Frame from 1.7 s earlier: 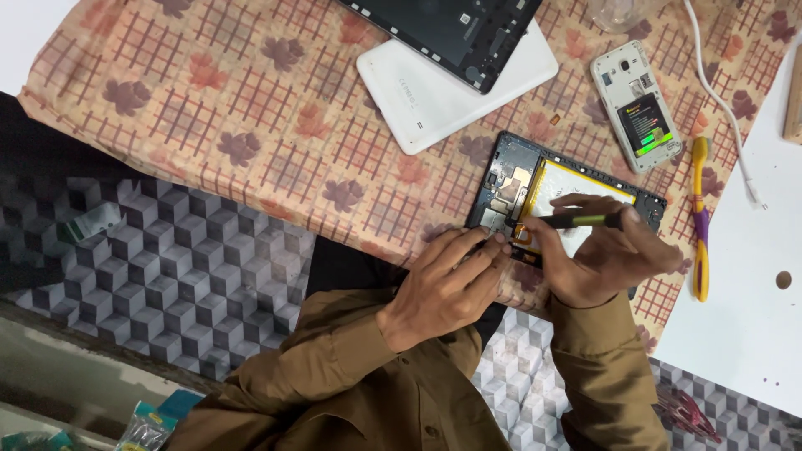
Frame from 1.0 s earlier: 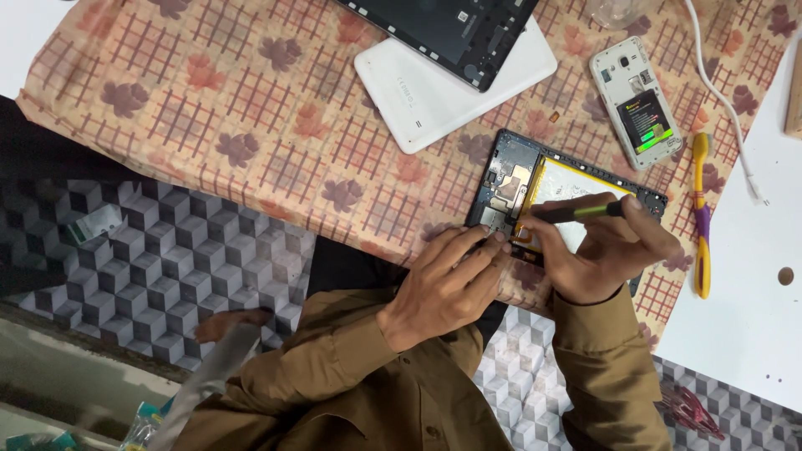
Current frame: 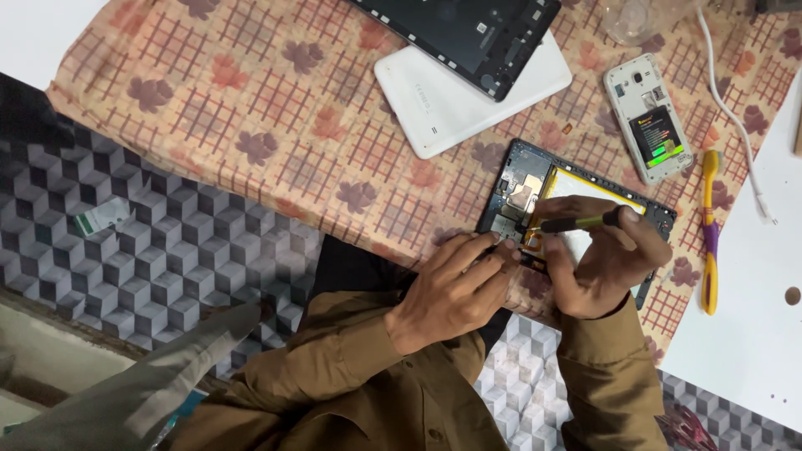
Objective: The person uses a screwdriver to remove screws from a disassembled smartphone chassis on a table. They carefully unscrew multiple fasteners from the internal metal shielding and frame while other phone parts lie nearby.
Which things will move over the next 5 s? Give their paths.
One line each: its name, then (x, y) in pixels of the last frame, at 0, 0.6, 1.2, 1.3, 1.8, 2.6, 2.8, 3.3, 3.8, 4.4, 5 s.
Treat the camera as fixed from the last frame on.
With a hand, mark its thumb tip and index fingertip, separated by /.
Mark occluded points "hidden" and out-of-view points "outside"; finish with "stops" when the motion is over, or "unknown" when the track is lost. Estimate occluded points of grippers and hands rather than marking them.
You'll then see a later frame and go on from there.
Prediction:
black and green screwdriver: (576, 223) (582, 217) (574, 228) (570, 222) (586, 219) (590, 215) (588, 199) (539, 184) (540, 180) (584, 184) (597, 216)
left hand: (506, 278)/(510, 263) (505, 280)/(509, 257) (503, 278)/(505, 263) (505, 278)/(509, 261) (484, 246)/(480, 228) (459, 233)/(464, 220) (461, 234)/(458, 228) (453, 241)/(447, 244) (452, 241)/(445, 244) (458, 242)/(457, 235) (490, 249)/(504, 218)
right hand: (544, 236)/(616, 217) (550, 219)/(628, 200) (543, 233)/(615, 214) (551, 228)/(611, 209) (556, 224)/(645, 207) (559, 225)/(651, 210) (552, 208)/(652, 192) (519, 199)/(588, 169) (515, 196)/(583, 172) (550, 191)/(634, 177) (565, 223)/(664, 210)

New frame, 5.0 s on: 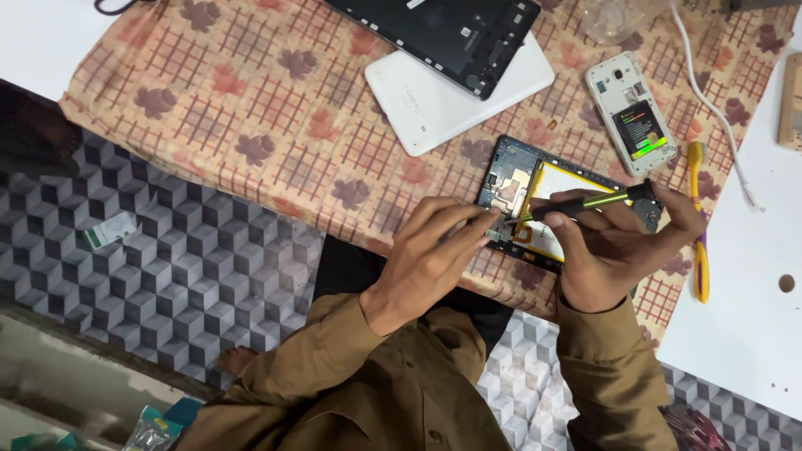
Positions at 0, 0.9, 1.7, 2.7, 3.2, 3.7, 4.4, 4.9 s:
black and green screwdriver: (584, 204) (576, 205) (577, 213) (577, 214) (578, 234) (562, 239) (548, 244) (523, 241)
left hand: (481, 241)/(493, 210) (483, 236)/(490, 216) (482, 232)/(485, 218) (484, 233)/(488, 219) (483, 252)/(478, 228) (475, 249)/(473, 225) stops
right hand: (555, 213)/(648, 195) (552, 214)/(641, 198) (549, 220)/(635, 208) (547, 218)/(633, 210) (558, 236)/(648, 225) (540, 244)/(615, 236) (520, 248)/(587, 251) (492, 247)/(556, 238)

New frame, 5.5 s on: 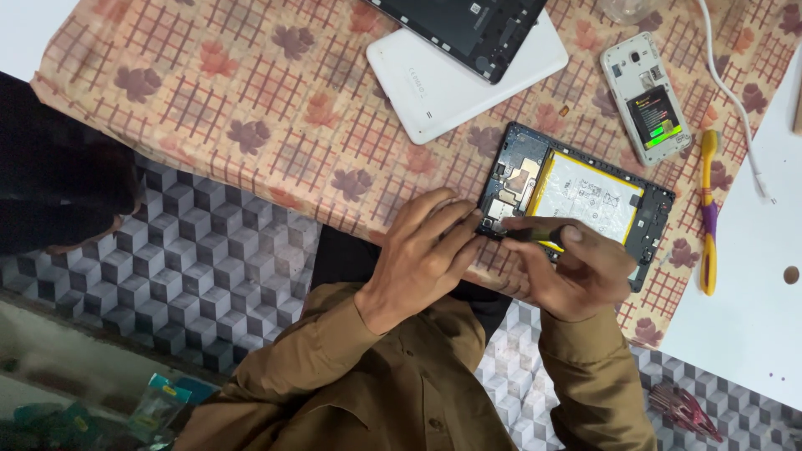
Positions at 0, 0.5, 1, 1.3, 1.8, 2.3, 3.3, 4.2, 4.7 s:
black and green screwdriver: (534, 234) (538, 237) (547, 239) (549, 241) (546, 234) (556, 232) (533, 230) (520, 237) (533, 237)
left hand: (475, 241)/(473, 215) (476, 240)/(473, 216) (478, 239)/(475, 216) (478, 239)/(476, 217) (477, 240)/(475, 216) (478, 239)/(476, 217) (478, 238)/(475, 218) (479, 239)/(473, 224) (475, 237)/(479, 200)
right hand: (509, 242)/(575, 226) (499, 230)/(578, 226) (504, 235)/(599, 232) (521, 242)/(596, 244) (517, 234)/(592, 222) (511, 237)/(598, 224) (502, 247)/(562, 227) (499, 241)/(547, 228) (505, 240)/(579, 233)

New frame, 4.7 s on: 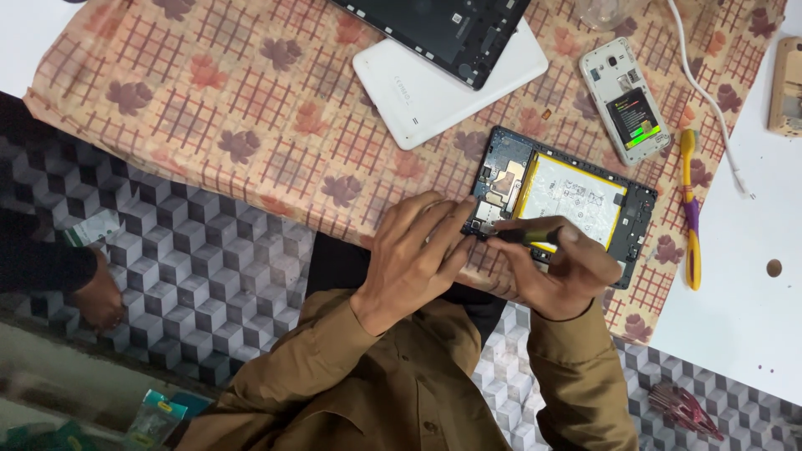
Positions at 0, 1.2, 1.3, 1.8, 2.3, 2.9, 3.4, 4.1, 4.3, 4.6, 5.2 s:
black and green screwdriver: (523, 236) (539, 229) (539, 227) (536, 244) (539, 245) (543, 243) (562, 169) (549, 180) stops
left hand: (466, 237)/(469, 200) (454, 232)/(461, 212) (454, 232)/(460, 213) (441, 226)/(451, 208) (451, 220)/(459, 201) (451, 226)/(458, 210) stops
right hand: (496, 240)/(565, 229) (505, 244)/(585, 221) (505, 247)/(578, 223) (498, 245)/(586, 231) (504, 254)/(578, 244) (517, 251)/(587, 242) (530, 192)/(611, 158) (523, 193)/(599, 161) (521, 194)/(592, 167) (522, 195)/(597, 168) (519, 193)/(591, 167)

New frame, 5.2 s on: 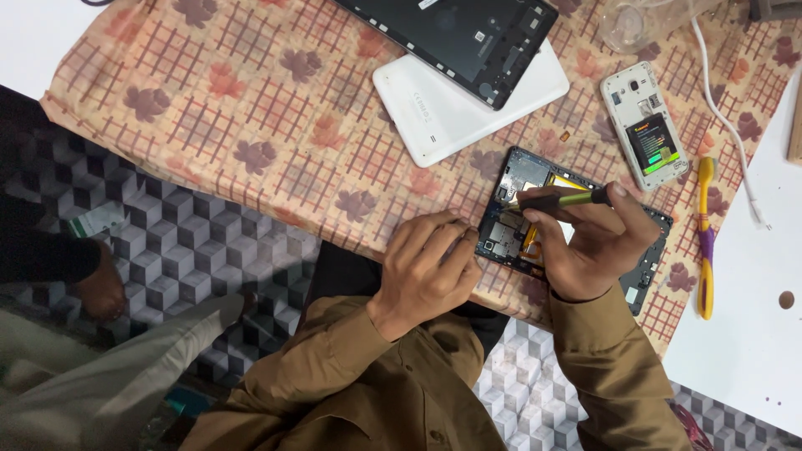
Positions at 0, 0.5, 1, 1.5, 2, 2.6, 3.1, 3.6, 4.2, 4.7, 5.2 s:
black and green screwdriver: (560, 200) (558, 199) (557, 197) (551, 198) (550, 190) stops
right hand: (531, 213)/(606, 194) (533, 211)/(604, 191) (528, 214)/(598, 191) (526, 204)/(592, 186) (524, 202)/(595, 169) (512, 209)/(597, 176) (522, 202)/(603, 170) (520, 213)/(591, 179) (521, 206)/(587, 175) (517, 220)/(584, 169) (527, 203)/(597, 174)

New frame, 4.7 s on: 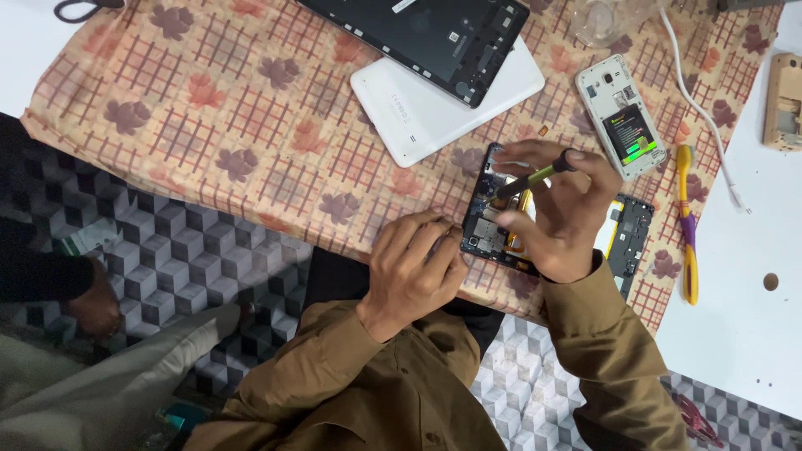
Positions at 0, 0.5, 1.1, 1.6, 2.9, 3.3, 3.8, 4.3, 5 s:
black and green screwdriver: (530, 179) (532, 179) (530, 181) (529, 180) (524, 181) (525, 181) (531, 176) (529, 181) (561, 176)
left hand: (450, 244)/(454, 231) (450, 241)/(454, 230) (450, 243)/(454, 234) (450, 240)/(454, 229) (449, 239)/(453, 228) (448, 239)/(452, 228) (448, 239)/(452, 228) (448, 240)/(452, 229) (475, 222)/(481, 204)
right hand: (502, 213)/(561, 159) (511, 196)/(575, 162) (491, 205)/(565, 164) (499, 201)/(565, 159) (488, 209)/(559, 163) (486, 205)/(559, 160) (509, 195)/(561, 158) (501, 197)/(569, 158) (535, 189)/(617, 163)

